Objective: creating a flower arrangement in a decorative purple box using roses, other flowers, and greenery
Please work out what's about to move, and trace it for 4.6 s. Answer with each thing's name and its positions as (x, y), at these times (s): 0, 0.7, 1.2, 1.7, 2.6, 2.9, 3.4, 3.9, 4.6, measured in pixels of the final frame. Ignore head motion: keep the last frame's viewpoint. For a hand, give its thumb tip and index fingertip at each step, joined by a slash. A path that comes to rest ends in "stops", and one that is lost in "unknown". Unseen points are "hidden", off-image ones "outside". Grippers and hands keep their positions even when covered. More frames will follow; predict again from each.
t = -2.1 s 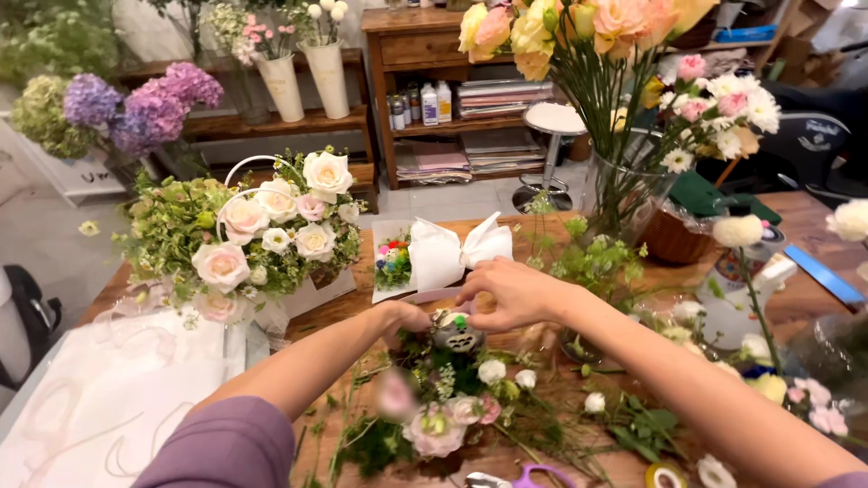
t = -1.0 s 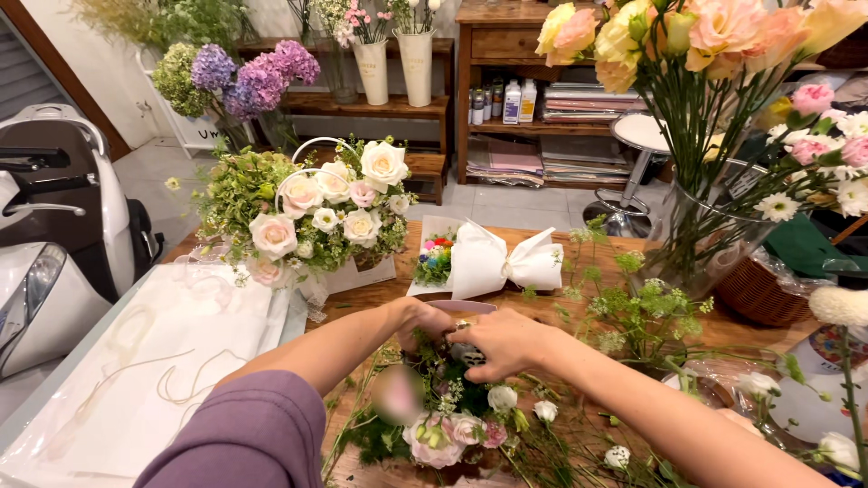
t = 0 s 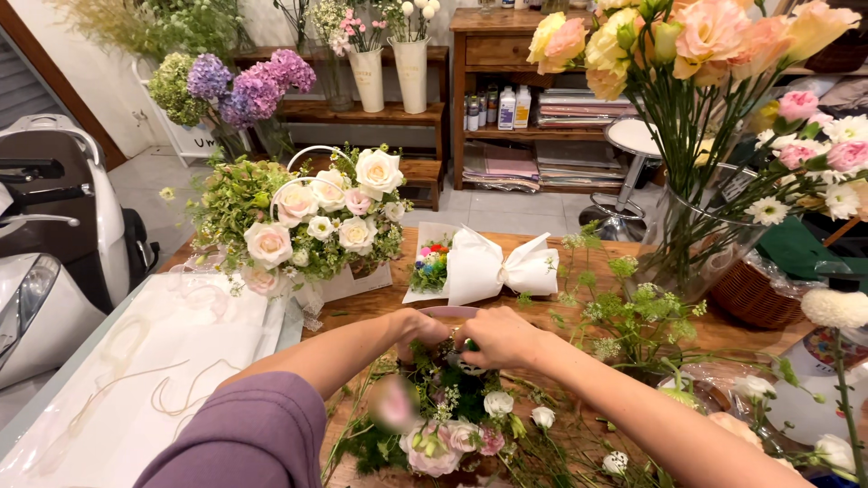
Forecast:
purple box with flower arrangement: (442, 403) (442, 403) (442, 403) (442, 403) (443, 421) (441, 419) (439, 415) stops
left hand: (456, 350)/(444, 340) (461, 355)/(448, 345) (465, 364)/(453, 353) (469, 369)/(456, 358) (413, 376)/(394, 375) (414, 355)/(406, 363) (427, 358)/(425, 352) (426, 353)/(429, 343) (422, 345)/(427, 346)
right hand: (463, 356)/(461, 352) (462, 356)/(458, 356) (463, 356)/(459, 356) (462, 359)/(460, 359) (461, 319)/(457, 319) (444, 326)/(438, 326) (448, 327)/(440, 330) (448, 342)/(438, 346) (437, 362)/(442, 358)

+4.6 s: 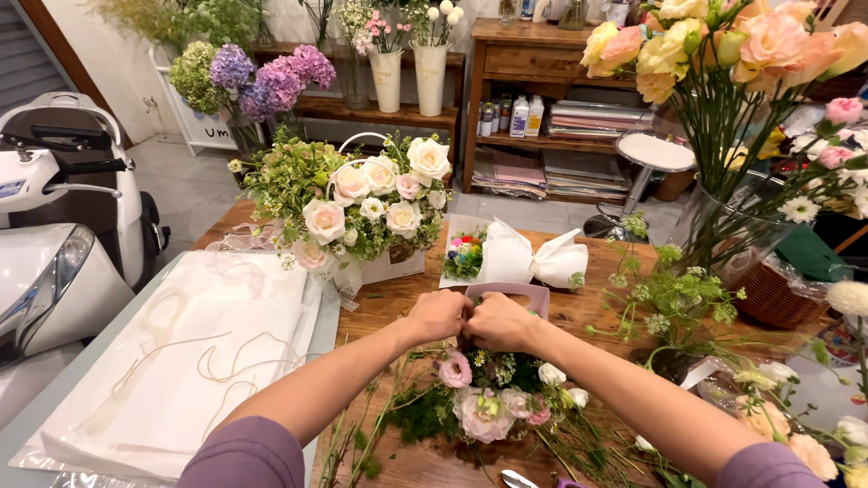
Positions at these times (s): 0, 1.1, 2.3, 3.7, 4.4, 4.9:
left hand: (465, 322)/(468, 324) (473, 330)/(477, 327) (460, 322)/(456, 322) (420, 307)/(424, 312) (420, 443)/(413, 406) (428, 479)/(428, 414)
right hand: (475, 340)/(479, 337) (481, 315)/(490, 313) (492, 293)/(490, 298) (554, 337)/(551, 339) (535, 463)/(546, 477) outside/(544, 453)

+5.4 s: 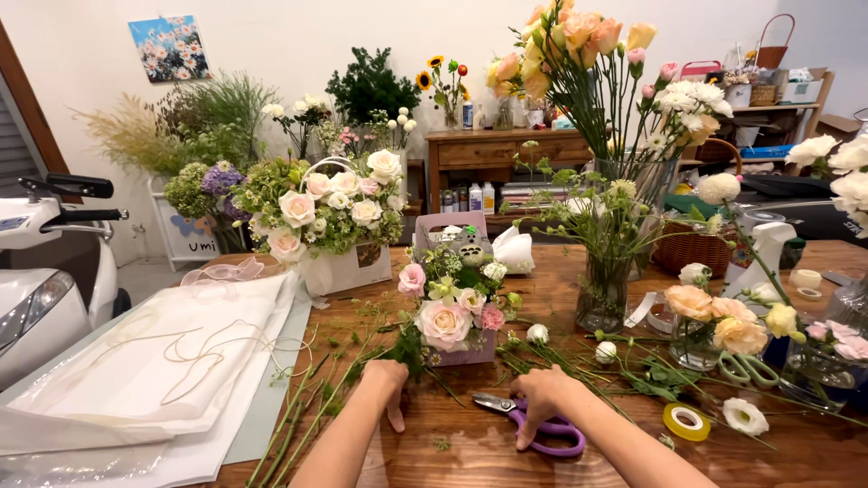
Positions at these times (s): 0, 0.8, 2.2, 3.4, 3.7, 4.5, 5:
purple-handled scissors: (532, 423) (532, 423) (532, 423) (603, 384) (591, 387) stops
feathery green fern sprig: (403, 352) (403, 352) (403, 352) (356, 357) stops
left hand: (400, 432)/(401, 376) (401, 429)/(397, 376) (395, 412)/(392, 382) (420, 371)/(424, 361) (413, 374)/(414, 372) (393, 375)/(400, 366) (460, 423)/(422, 368)
right hand: (520, 451)/(513, 396) (518, 445)/(511, 393) (514, 444)/(510, 394) (521, 387)/(529, 366) (482, 396)/(482, 376) (514, 378)/(521, 365) (499, 376)/(517, 362)

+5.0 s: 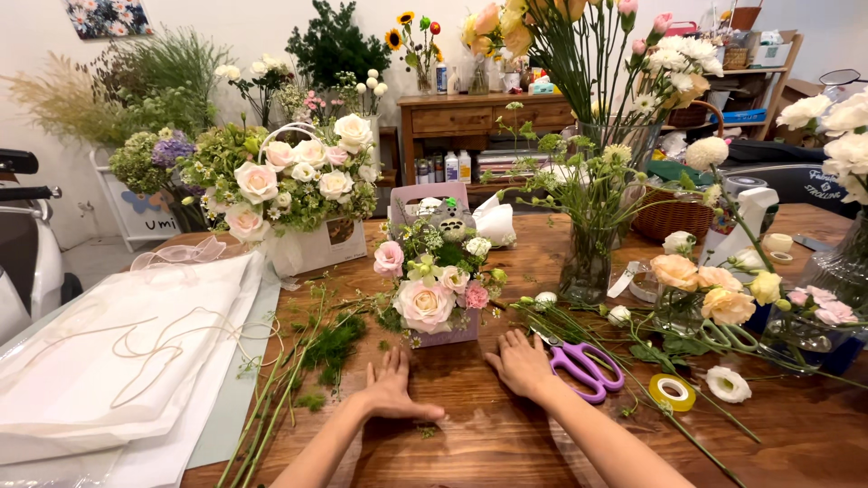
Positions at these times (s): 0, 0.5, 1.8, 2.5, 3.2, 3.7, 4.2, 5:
left hand: (445, 407)/(404, 350) (386, 359)/(379, 332) (404, 348)/(403, 332) (403, 348)/(398, 331) (407, 346)/(394, 326) (406, 345)/(396, 325) (403, 346)/(397, 327) (396, 356)/(391, 336)
right hand: (482, 354)/(500, 338) (474, 356)/(486, 332) (459, 378)/(480, 333) (458, 373)/(476, 330) (471, 346)/(467, 302) (472, 354)/(468, 321) (466, 347)/(456, 301) (501, 394)/(497, 365)

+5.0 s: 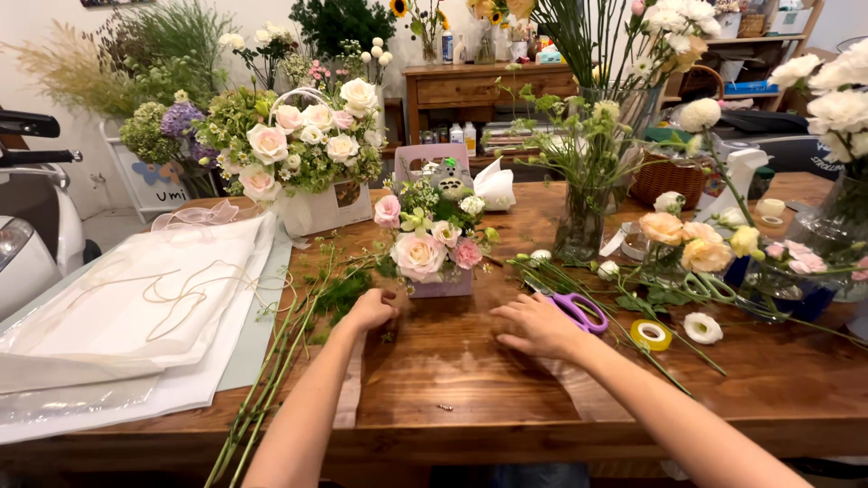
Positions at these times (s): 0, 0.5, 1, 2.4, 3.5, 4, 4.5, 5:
purple-handled scissors: (570, 306) (570, 306) (570, 306) (570, 306) (590, 294) (614, 252) (603, 273) (634, 228)
white lisianthus bud stem: (540, 256) (540, 256) (540, 256) (540, 256) (540, 256) (540, 256) (546, 255) (503, 266)
left hand: (401, 312)/(396, 295) (407, 331)/(411, 326) (380, 310)/(385, 297) (370, 212)/(370, 212) (540, 271)/(543, 271) (545, 290)/(555, 281) (557, 293)/(569, 290) (540, 300)/(546, 298)
right hand: (497, 341)/(494, 315) (508, 366)/(509, 341) (509, 384)/(509, 343) (513, 380)/(513, 344) (586, 319)/(585, 285) (605, 275)/(606, 248) (605, 290)/(601, 266) (624, 250)/(628, 226)

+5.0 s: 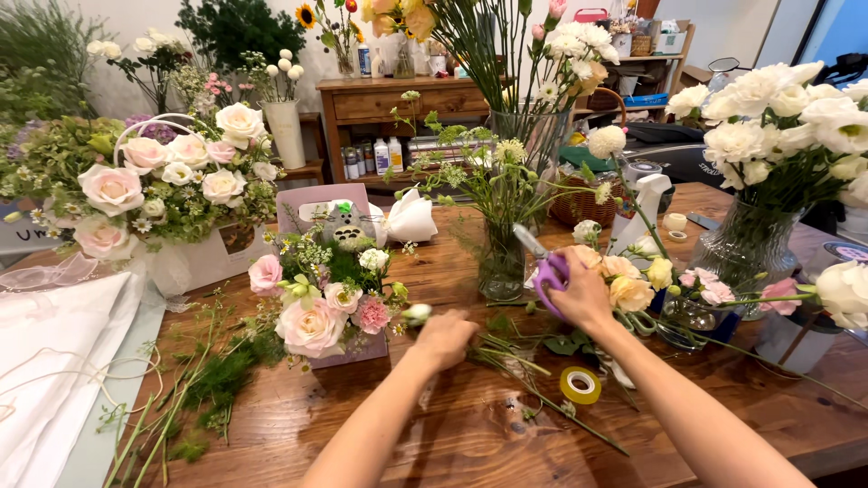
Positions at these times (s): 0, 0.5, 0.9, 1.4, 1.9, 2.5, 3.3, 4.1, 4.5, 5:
purple-handled scissors: (548, 271) (554, 264) (549, 265) (546, 267) (535, 290) (541, 295) (596, 363) (581, 324) (511, 335) (563, 291)
left hand: (462, 346)/(468, 343) (460, 322)/(472, 312) (466, 295)/(476, 289) (528, 328)/(520, 326) (493, 329)/(491, 334) (475, 341)/(469, 348) (476, 339)/(469, 343) (465, 311)/(472, 305) (453, 337)/(459, 332) (456, 364)/(461, 359)
right hand: (541, 289)/(543, 262) (550, 276)/(558, 248) (544, 279)/(551, 250) (544, 285)/(545, 254) (523, 308)/(525, 277) (530, 315)/(536, 286) (599, 398)/(592, 343) (550, 339)/(558, 324) (479, 332)/(496, 320) (529, 298)/(558, 276)

